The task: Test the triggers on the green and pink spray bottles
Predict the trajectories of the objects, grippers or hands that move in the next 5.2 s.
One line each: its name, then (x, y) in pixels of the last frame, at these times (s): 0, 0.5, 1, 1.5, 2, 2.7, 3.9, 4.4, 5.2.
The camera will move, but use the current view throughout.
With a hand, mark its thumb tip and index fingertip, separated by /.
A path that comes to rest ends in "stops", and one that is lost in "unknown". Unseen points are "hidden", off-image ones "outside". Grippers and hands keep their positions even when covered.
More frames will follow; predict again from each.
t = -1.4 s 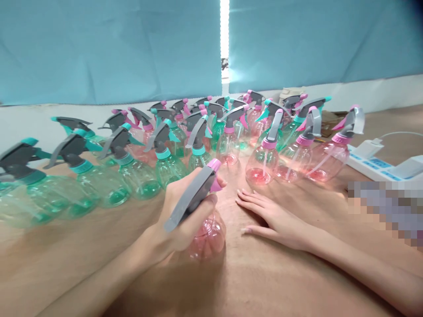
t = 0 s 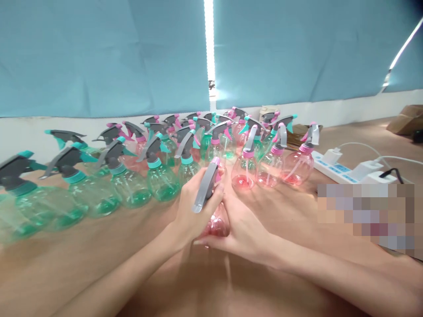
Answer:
pink spray bottle with grey trigger head: (214, 207) (222, 184) (218, 170) (217, 166) stops
pink spray bottle with grey trigger head: (246, 165) (246, 165) (246, 165) (246, 165) (246, 165) (246, 161) (207, 219) (198, 215) (197, 215)
left hand: (222, 184)/(224, 178) (216, 188)/(211, 172) (200, 213)/(203, 204) (202, 216)/(207, 210) (208, 216)/(213, 211) (231, 192)/(231, 189) (216, 196)/(222, 188) (205, 199)/(202, 203) unknown
right hand: (199, 243)/(206, 197) (216, 199)/(222, 176) (215, 181)/(223, 165) (217, 175)/(224, 161) (250, 171)/(253, 165) (238, 161)/(249, 158) (218, 239)/(215, 207) (228, 232)/(221, 203) unknown

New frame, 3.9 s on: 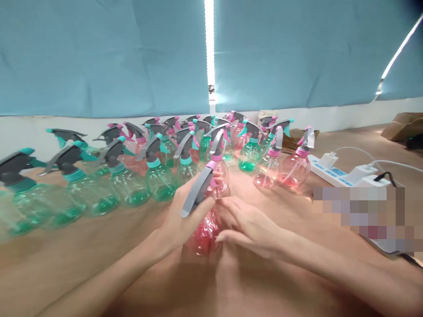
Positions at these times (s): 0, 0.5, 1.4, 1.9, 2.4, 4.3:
pink spray bottle with grey trigger head: (204, 218) (192, 213) (192, 211) (192, 209) (194, 209) hidden
left hand: (213, 196)/(219, 188) (202, 199)/(199, 203) unknown
right hand: (214, 239)/(213, 208) (225, 234)/(219, 204) unknown

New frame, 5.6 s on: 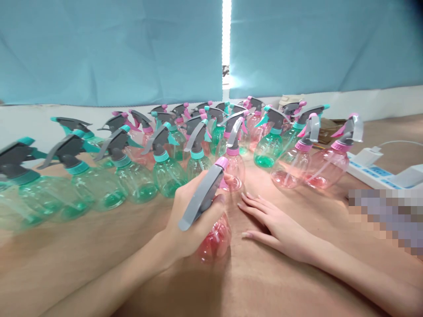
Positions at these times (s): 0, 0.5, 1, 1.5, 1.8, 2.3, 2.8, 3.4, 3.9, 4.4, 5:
left hand: (223, 198)/(219, 203) (221, 194)/(215, 201) (220, 197)/(227, 197) (222, 200)/(224, 206) (219, 201)/(218, 202) (217, 203)/(208, 203) (216, 204)/(216, 199) (216, 203)/(213, 202) (213, 200)/(220, 201) (217, 201)/(220, 200) (225, 207)/(232, 184)

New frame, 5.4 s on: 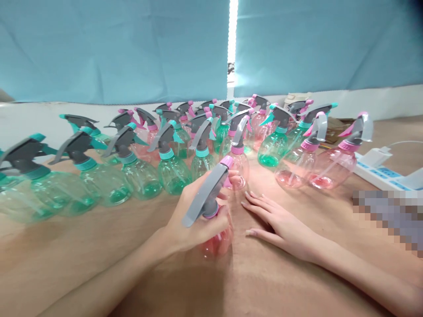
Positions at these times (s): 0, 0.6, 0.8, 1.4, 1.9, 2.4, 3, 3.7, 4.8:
pink spray bottle with grey trigger head: (214, 214) (215, 214) (215, 214) (223, 212) (281, 202) (279, 170) (266, 157) (269, 153) (269, 153)
pink spray bottle with grey trigger head: (304, 156) (304, 156) (304, 156) (304, 156) (304, 156) (304, 156) (304, 156) (304, 156) (310, 165)
left hand: (225, 213)/(233, 185) (221, 208)/(230, 190) (223, 207)/(229, 194) (237, 200)/(241, 181) (317, 202)/(294, 164) (265, 208)/(257, 184) (262, 217)/(259, 195) (268, 190)/(269, 184) (286, 194)/(284, 189)

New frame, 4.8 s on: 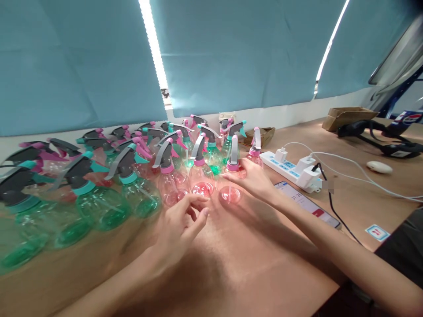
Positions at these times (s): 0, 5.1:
pink spray bottle with grey trigger head: (232, 176) (108, 257)
left hand: (205, 210)/(205, 205) (117, 234)/(125, 226)
right hand: (223, 173)/(234, 172) (179, 253)/(173, 232)

